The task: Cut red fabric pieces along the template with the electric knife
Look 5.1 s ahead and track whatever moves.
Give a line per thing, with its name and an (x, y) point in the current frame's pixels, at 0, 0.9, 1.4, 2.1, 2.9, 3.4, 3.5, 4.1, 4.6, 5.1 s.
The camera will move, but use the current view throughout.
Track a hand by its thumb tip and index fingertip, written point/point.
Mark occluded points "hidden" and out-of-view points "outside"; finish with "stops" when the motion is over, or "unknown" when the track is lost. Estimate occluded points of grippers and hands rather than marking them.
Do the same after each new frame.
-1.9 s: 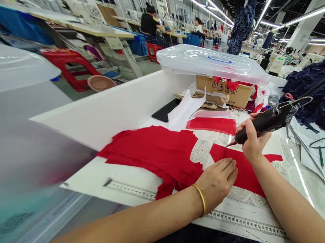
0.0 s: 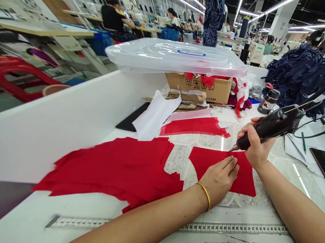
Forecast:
black electric knife: (274, 126) (288, 130) (299, 130) (308, 131) (313, 130) (315, 128) (312, 126) (302, 144) stops
single red fabric piece: (223, 169) (224, 167) (223, 167) (223, 166) (224, 166) (230, 169) (230, 169) (231, 189) (185, 174) (127, 172)
left hand: (233, 172)/(238, 167) (230, 175)/(240, 168) (232, 175)/(242, 169) (230, 176)/(243, 171) (230, 173)/(242, 169) (221, 153)/(224, 148) (220, 152)/(221, 150) (218, 191)/(213, 199) (153, 162)/(161, 162) (44, 187)/(80, 181)
right hand: (248, 125)/(251, 122) (265, 128)/(268, 123) (275, 126)/(279, 123) (285, 125)/(290, 123) (292, 124)/(295, 124) (293, 124)/(298, 123) (291, 122)/(297, 122) (237, 154)/(224, 149) (231, 146)/(233, 150) (178, 190)/(171, 197)

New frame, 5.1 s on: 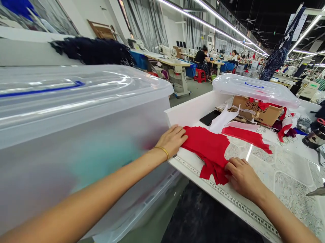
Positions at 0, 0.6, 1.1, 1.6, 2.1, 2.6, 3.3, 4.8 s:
bundle of red strips with white template: (246, 135) (246, 135) (251, 138) (251, 139) (273, 157) (268, 171) (267, 173) (286, 154)
left hand: (179, 138)/(186, 142) (228, 143)/(230, 143) (238, 134)/(240, 129) (239, 136)/(237, 131) (259, 159)/(256, 151) (269, 171)/(265, 158) (276, 155)/(273, 160) (277, 144)/(266, 143)
right hand: (230, 172)/(226, 173) (272, 172)/(270, 172) (281, 171)/(278, 172) (281, 170)/(279, 174) (284, 169)/(281, 172) (281, 171)/(277, 170) (276, 173)/(272, 166) (303, 165)/(296, 168)

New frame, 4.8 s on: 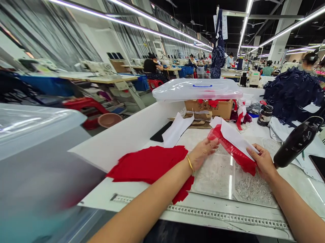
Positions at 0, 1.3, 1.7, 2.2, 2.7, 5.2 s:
bundle of red strips with white template: (233, 144) (192, 145) (193, 145) (195, 147) (196, 150) hidden
thin rubber band: hidden (222, 126) (224, 124) (222, 125) (214, 132) hidden
left hand: (221, 138)/(220, 139) (196, 133)/(197, 145) (195, 133)/(200, 142) unknown
right hand: (246, 148)/(247, 152) (220, 126)/(222, 126) (221, 125)/(223, 124) (218, 123)/(221, 124) (209, 130)/(216, 132) (216, 139)/(211, 128)

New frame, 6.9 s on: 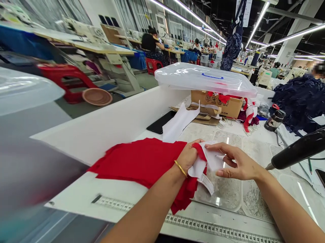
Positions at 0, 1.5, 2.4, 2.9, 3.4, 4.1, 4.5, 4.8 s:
bundle of red strips with white template: (204, 164) (212, 157) (241, 142) (263, 125) (255, 129) stops
thin rubber band: hidden hidden hidden (215, 164) (217, 161) (223, 162) (232, 164) (232, 164)
left hand: (208, 149)/(205, 148) (220, 150)/(216, 147) (225, 152)/(221, 161) (224, 154)/(222, 158) (223, 156)/(222, 158) (224, 153)/(223, 154) (227, 155)/(234, 148) (211, 131)/(214, 129)
right hand: (214, 176)/(207, 150) (228, 142)/(227, 135) (247, 127)/(248, 130) (270, 121)/(268, 125) (254, 129)/(253, 131) (235, 156)/(234, 153) (249, 151)/(249, 148) (249, 152)/(247, 148)

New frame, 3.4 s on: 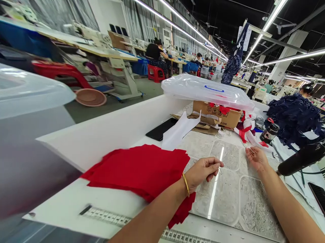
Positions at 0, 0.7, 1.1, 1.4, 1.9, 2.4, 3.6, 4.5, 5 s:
large white paper template: (179, 130) (179, 130) (179, 130) (179, 130) (179, 130) (179, 130) (192, 130) (140, 158) (154, 166)
small white paper template: hidden hidden hidden hidden hidden (214, 122) (263, 159) (262, 168) (245, 175)
thin rubber band: (218, 171) (218, 172) (225, 176) stops
brown cardboard templates: (206, 125) (206, 125) (206, 125) (206, 125) (208, 126) (215, 126) (214, 138) stops
left hand: (223, 166)/(222, 169) (223, 164)/(222, 165) (225, 166)/(232, 159) (210, 141)/(212, 140) (207, 127)/(206, 123) (212, 116)/(210, 116) (196, 139)/(193, 132) (141, 154)/(138, 157) (151, 154)/(152, 149)
right hand: (251, 141)/(250, 143) (234, 166)/(233, 164) (247, 162)/(247, 160) (247, 163)/(245, 160) (243, 163)/(240, 159) (242, 163)/(239, 160) (247, 155)/(245, 154) (246, 159)/(249, 157) unknown

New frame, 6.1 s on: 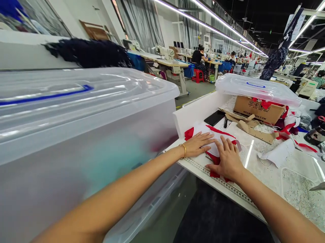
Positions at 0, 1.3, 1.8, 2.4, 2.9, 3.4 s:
stack of red fabric pieces: (214, 157) (224, 153) (227, 171) (229, 172) (216, 178) (217, 183)
large white paper template: (216, 140) (225, 116) hidden hidden hidden hidden
small white paper template: (278, 154) (278, 154) (272, 155) (268, 146) (234, 172) (234, 172)
left hand: (211, 148)/(216, 140) (222, 153)/(225, 149) (226, 166)/(229, 164) (231, 169)/(233, 164) (227, 156)/(233, 162) (230, 172)/(230, 166)
right hand: (208, 166)/(214, 142) (242, 121)/(239, 120) (271, 162)/(264, 146) (264, 156)/(251, 142) (235, 183)/(223, 174) (237, 184)/(236, 167)

